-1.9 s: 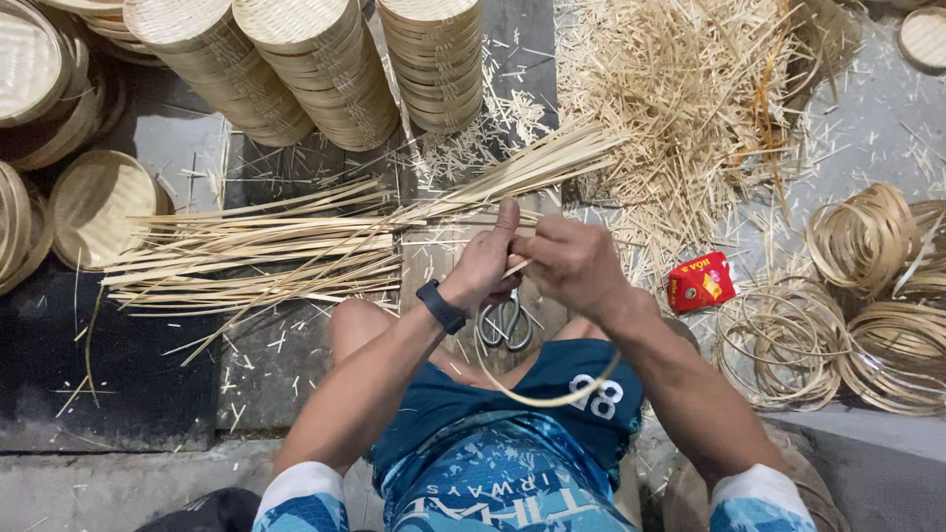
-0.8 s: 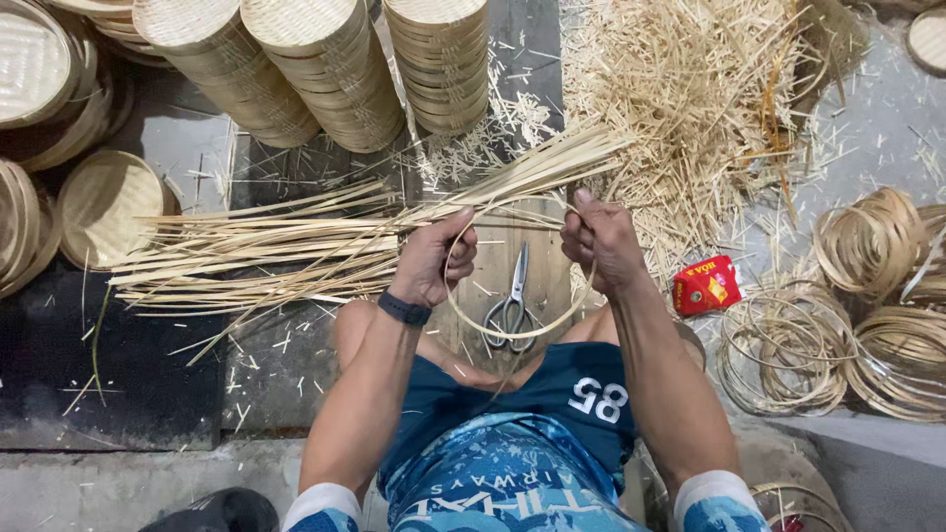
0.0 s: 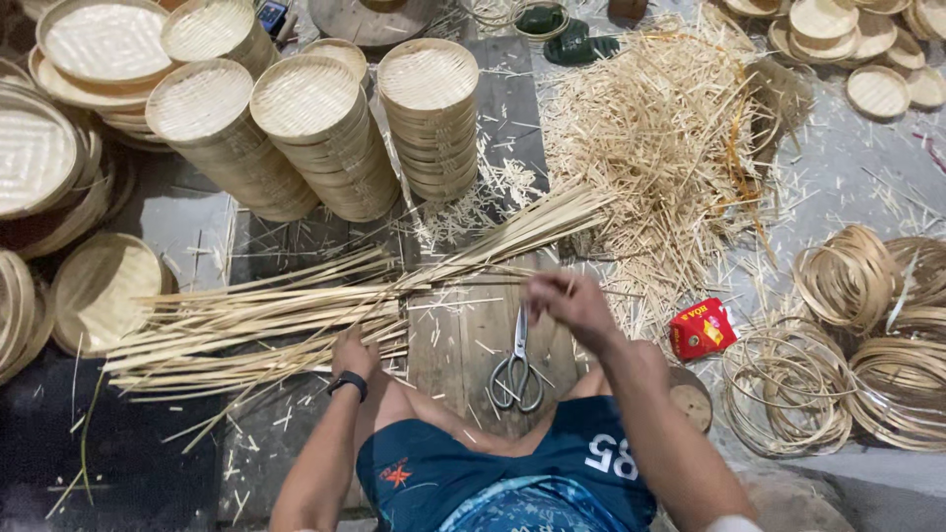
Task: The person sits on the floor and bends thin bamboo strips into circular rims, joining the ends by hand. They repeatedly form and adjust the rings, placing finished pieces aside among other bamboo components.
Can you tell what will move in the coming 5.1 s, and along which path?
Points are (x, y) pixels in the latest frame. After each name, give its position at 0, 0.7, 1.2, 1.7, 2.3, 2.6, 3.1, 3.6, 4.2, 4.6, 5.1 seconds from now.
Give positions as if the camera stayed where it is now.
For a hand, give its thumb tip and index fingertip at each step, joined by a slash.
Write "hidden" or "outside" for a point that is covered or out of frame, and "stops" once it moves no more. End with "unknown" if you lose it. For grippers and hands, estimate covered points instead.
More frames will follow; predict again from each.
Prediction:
thin flexible bamboo strip: hidden (381, 371) (527, 365) (486, 451) (503, 444) (496, 444) (498, 443) (515, 333) (514, 340) (539, 365) (494, 349)
left hand: (373, 338)/(358, 319) (447, 363)/(451, 354) (350, 409)/(353, 412) (379, 354)/(391, 357) (480, 389)/(488, 395) (500, 401)/(495, 415) (510, 416)/(505, 426) (494, 361)/(502, 365) (497, 375)/(503, 375) (511, 393)/(520, 401) (505, 382)/(503, 381)
right hand: (536, 288)/(526, 284) (549, 326)/(542, 324) (697, 317)/(718, 311) (574, 331)/(572, 322) (542, 423)/(514, 401) (542, 431)/(498, 410) (518, 422)/(517, 410) (549, 381)/(551, 358) (521, 383)/(522, 381) (506, 354)/(512, 356) (505, 358)/(506, 348)

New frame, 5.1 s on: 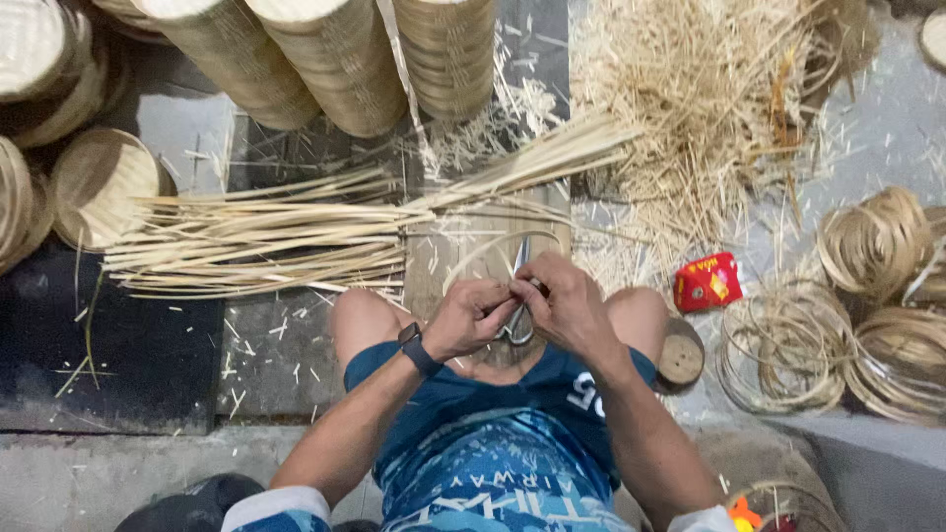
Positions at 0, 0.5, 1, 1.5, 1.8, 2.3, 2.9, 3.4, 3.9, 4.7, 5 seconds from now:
thin flexible bamboo strip: (506, 269) (579, 350) (492, 255) (576, 330) (476, 249) (467, 291) (502, 369) (495, 346) (476, 319) (510, 318) (511, 332)
left hand: (514, 304)/(512, 304) (545, 342)/(548, 351) (491, 305)/(499, 298) (535, 344)/(543, 349) (496, 293)/(502, 290) (426, 233)/(425, 236) (476, 290)/(488, 289) (493, 280)/(495, 279) (488, 276)/(489, 272) (474, 272)/(464, 276) (489, 323)/(487, 317)
right hand: (517, 279)/(519, 268) (520, 283)/(516, 288) (508, 301)/(499, 293) (500, 275)/(496, 280) (504, 296)/(500, 286) (590, 282)/(574, 271) (506, 273)/(506, 275) (529, 281)/(545, 243) (501, 283)/(508, 273) (543, 278)/(536, 270) (504, 318)/(508, 334)

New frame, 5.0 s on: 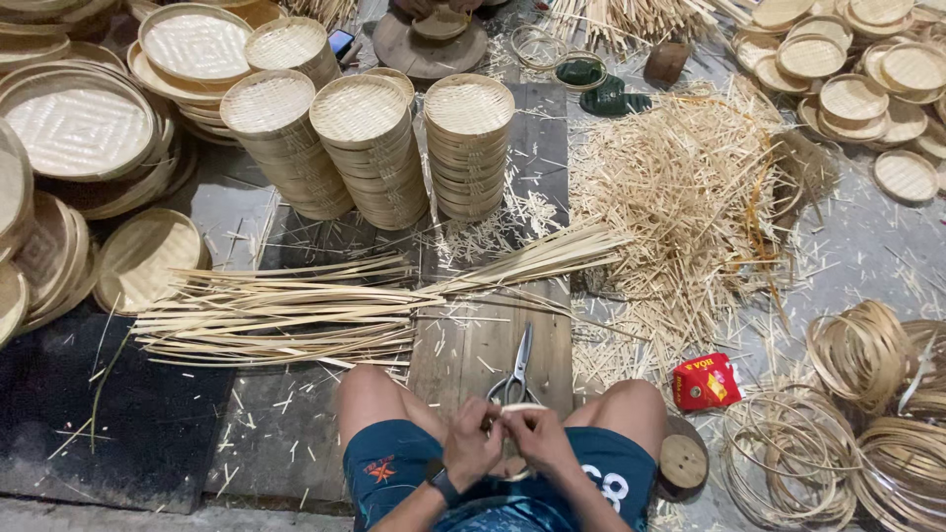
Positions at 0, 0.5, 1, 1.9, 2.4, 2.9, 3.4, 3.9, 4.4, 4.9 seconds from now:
thin flexible bamboo strip: (517, 432) (530, 445) (489, 336) (511, 336) (523, 463) (488, 417) (498, 384) (497, 380) (502, 374) (507, 348)
left hand: (496, 420)/(495, 413) (491, 441)/(491, 432) (513, 407)/(514, 401) (498, 353)/(498, 348) (482, 365)/(495, 394) (484, 335)/(487, 386) (453, 324)/(451, 349) (459, 319)/(452, 345) (460, 316)/(454, 341) (457, 297)/(453, 321)
right hand: (511, 417)/(515, 434) (497, 466)/(511, 484) (564, 393)/(563, 415) (576, 364)/(570, 359) (505, 406)/(504, 394) (488, 391)/(493, 377) (537, 340)/(522, 356) (544, 332)/(523, 352) (550, 330)/(529, 349) (566, 312)/(544, 329)

